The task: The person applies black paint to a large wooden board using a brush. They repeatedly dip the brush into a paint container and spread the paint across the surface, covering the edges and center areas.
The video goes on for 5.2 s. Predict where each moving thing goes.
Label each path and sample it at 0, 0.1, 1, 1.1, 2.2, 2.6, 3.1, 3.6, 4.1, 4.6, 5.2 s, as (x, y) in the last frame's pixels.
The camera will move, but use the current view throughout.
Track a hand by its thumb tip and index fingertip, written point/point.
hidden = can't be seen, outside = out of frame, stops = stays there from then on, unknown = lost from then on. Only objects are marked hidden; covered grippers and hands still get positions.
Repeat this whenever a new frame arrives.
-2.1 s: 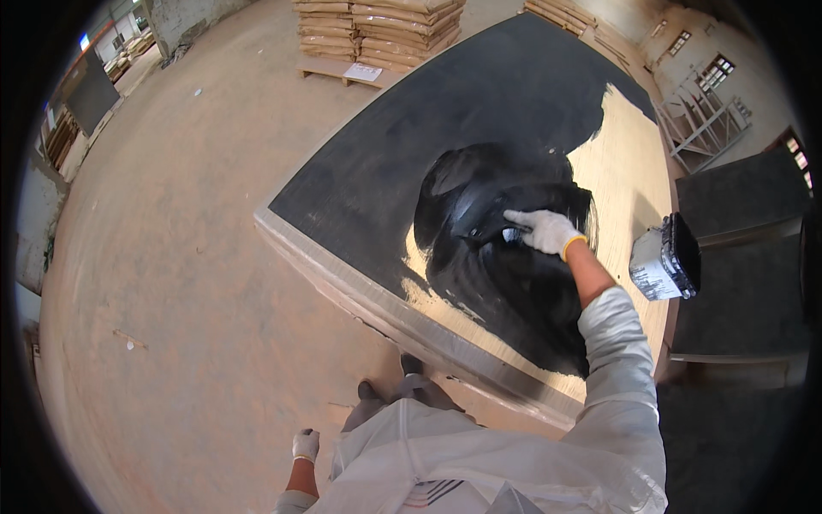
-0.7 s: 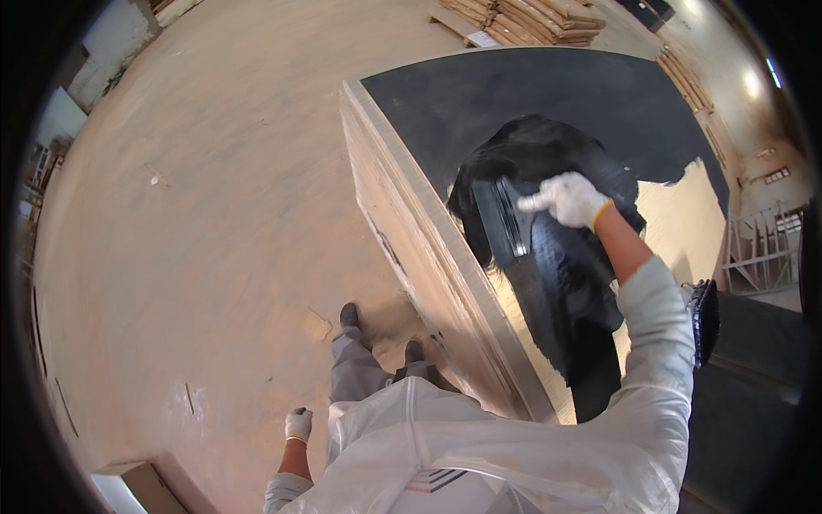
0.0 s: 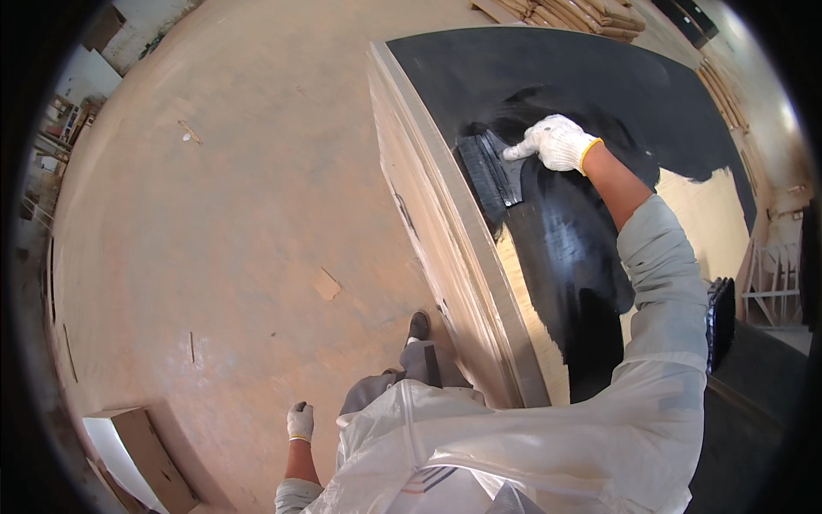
wide black paint brush: (498, 167) (498, 172) (558, 270) (538, 240) (574, 360) (584, 378) (588, 405) (579, 419) (580, 427) (601, 391) (624, 390)
left hand: (310, 404)/(306, 402) (315, 407)/(312, 405) (354, 459)/(351, 458) (341, 451)/(338, 449) (353, 459)/(351, 454) (417, 489)/(412, 486) (447, 512)/(444, 509) (437, 499)/(433, 496) (437, 499)/(432, 496) (435, 495)/(429, 492) (434, 488)/(427, 484)
right hand: (545, 149)/(512, 156) (546, 150)/(512, 158) (604, 259)/(565, 258) (594, 233)/(552, 228) (616, 354)/(584, 351) (627, 369)/(593, 368) (626, 395)/(597, 397) (615, 409)/(589, 412) (615, 417)/(590, 418) (635, 384)/(608, 385) (648, 401)/(639, 390)

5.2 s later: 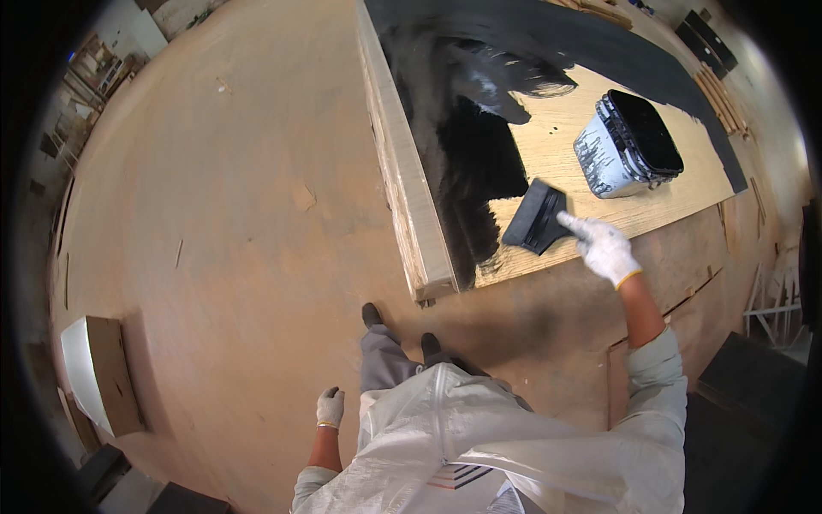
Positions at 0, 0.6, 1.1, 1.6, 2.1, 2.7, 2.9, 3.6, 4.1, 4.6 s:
wide black paint brush: (541, 217) (470, 213) (433, 166) (469, 120) (538, 232) (529, 241) (580, 233) (513, 247) (505, 249) (534, 204)
left hand: (341, 391)/(339, 389) (369, 268)/(367, 253) (395, 150)/(409, 141) (444, 108)/(441, 92) (526, 208)/(532, 189) (526, 212)/(534, 194) (572, 210)/(576, 192) (501, 220)/(511, 199) (490, 221)/(499, 198) (515, 187)/(520, 165)
right hand: (583, 243)/(562, 218) (462, 255)/(473, 224) (429, 221)/(435, 197) (499, 423)/(509, 415) (392, 385)/(410, 385) (363, 393)/(380, 395) (367, 394)/(384, 397) (365, 397)/(380, 401) (371, 389)/(387, 392) (363, 388)/(380, 391)

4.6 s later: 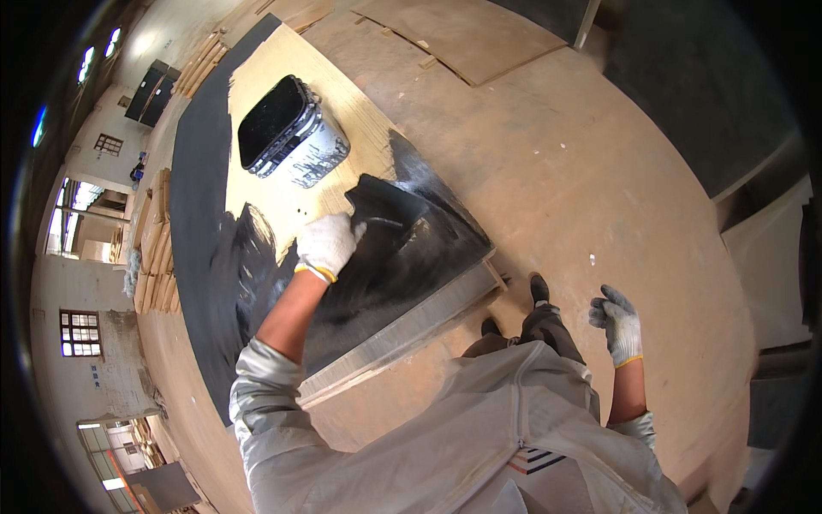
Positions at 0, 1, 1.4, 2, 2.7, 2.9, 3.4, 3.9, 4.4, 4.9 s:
wide black paint brush: (383, 209) (393, 209) (391, 274) (357, 231) (336, 252) (329, 266) (294, 267) (310, 271) (300, 246) (290, 256)
square paint bucket: (292, 132) (292, 132) (292, 132) (292, 132) (292, 132) (286, 134) (270, 120) (261, 116) stops
left hand: (373, 234)/(350, 236) (386, 235)/(367, 245) (399, 303)/(390, 324) (358, 250)/(353, 271) (352, 260)/(351, 282) (345, 284)/(344, 302) (306, 287)/(312, 296) (317, 295)/(325, 302) (305, 271)/(311, 279) (297, 279)/(304, 287)
right hand: (608, 304)/(604, 287) (593, 247)/(586, 236) (616, 168)/(605, 162) (519, 111)/(510, 113) (349, 185)/(342, 200) (355, 182)/(347, 197) (332, 136)/(313, 151) (308, 115)/(299, 126) (308, 102)/(302, 110) (335, 83)/(319, 82)

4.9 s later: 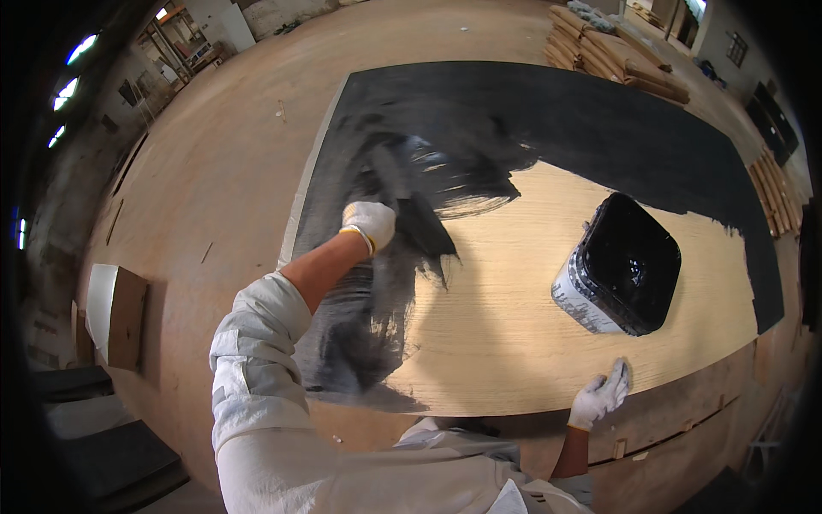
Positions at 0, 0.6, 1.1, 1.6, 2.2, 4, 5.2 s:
wide black paint brush: (421, 225) (392, 161) (455, 201) (532, 174) (532, 174) (516, 195) (493, 177)
left hand: (384, 225)/(380, 227) (371, 161)/(368, 163) (417, 193)/(412, 195) (501, 164)/(498, 164) (504, 149)/(501, 148) (485, 209)/(483, 198) (468, 166)/(476, 163)

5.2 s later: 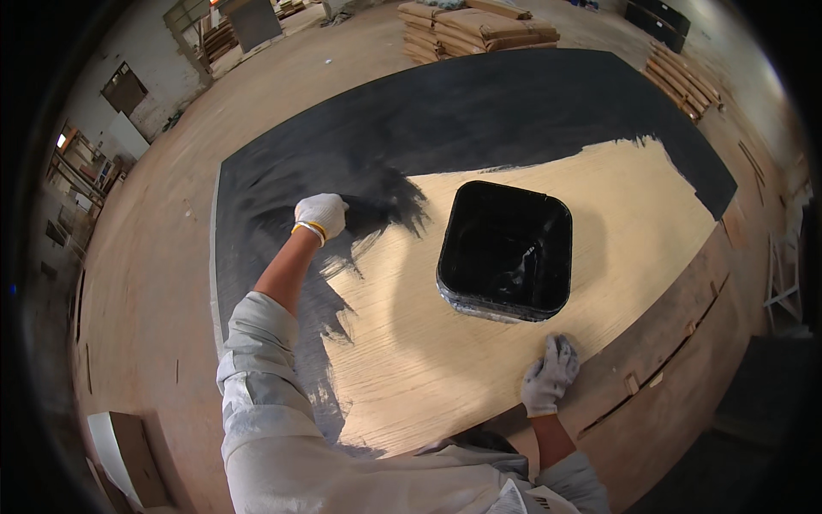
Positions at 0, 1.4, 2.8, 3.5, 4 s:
wide black paint brush: (365, 213) (431, 199) (280, 246) (308, 403) (326, 406)
left hand: (336, 215)/(345, 207) (405, 205)/(408, 205) (264, 265)/(270, 253) (301, 434)/(298, 416) (320, 433)/(318, 420)
right hand: (542, 362)/(553, 336) (544, 363)/(554, 338) (559, 354)/(565, 328) (541, 346)/(546, 321) (532, 344)/(538, 322)

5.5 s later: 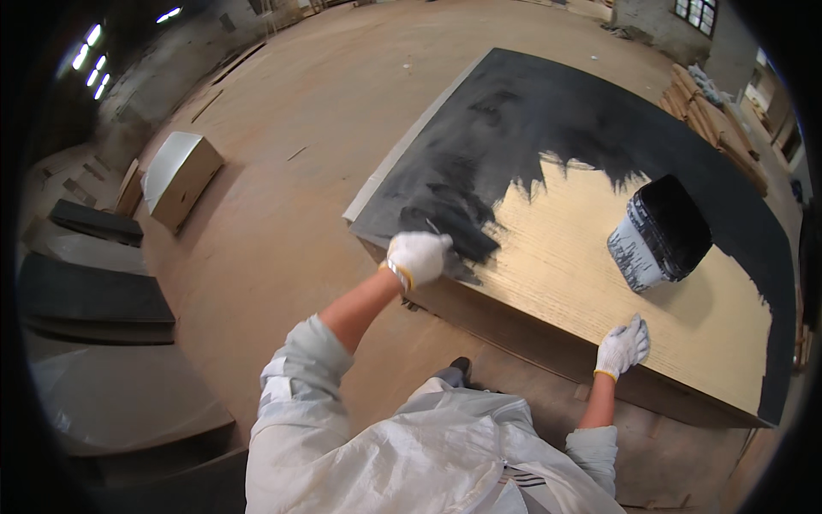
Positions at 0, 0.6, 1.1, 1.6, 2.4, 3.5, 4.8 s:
wide black paint brush: (462, 240) (540, 193) (557, 271) (592, 293) (725, 229) hidden hidden
square paint bucket: (659, 234) (659, 234) (659, 234) (659, 234) (654, 227) (737, 280) (762, 322)
left hand: (435, 255)/(438, 248) (521, 195)/(522, 196) (541, 309)/(532, 274) (509, 291)/(511, 284) (638, 233)/(632, 236) (726, 288)/(723, 290) (764, 331)/(751, 333)
right hand: (623, 327)/(640, 314) (588, 339)/(604, 323) (551, 303)/(548, 298) (577, 353)/(574, 344) (727, 276)/(734, 259) (745, 279)/(741, 274) (780, 335)/(780, 325)

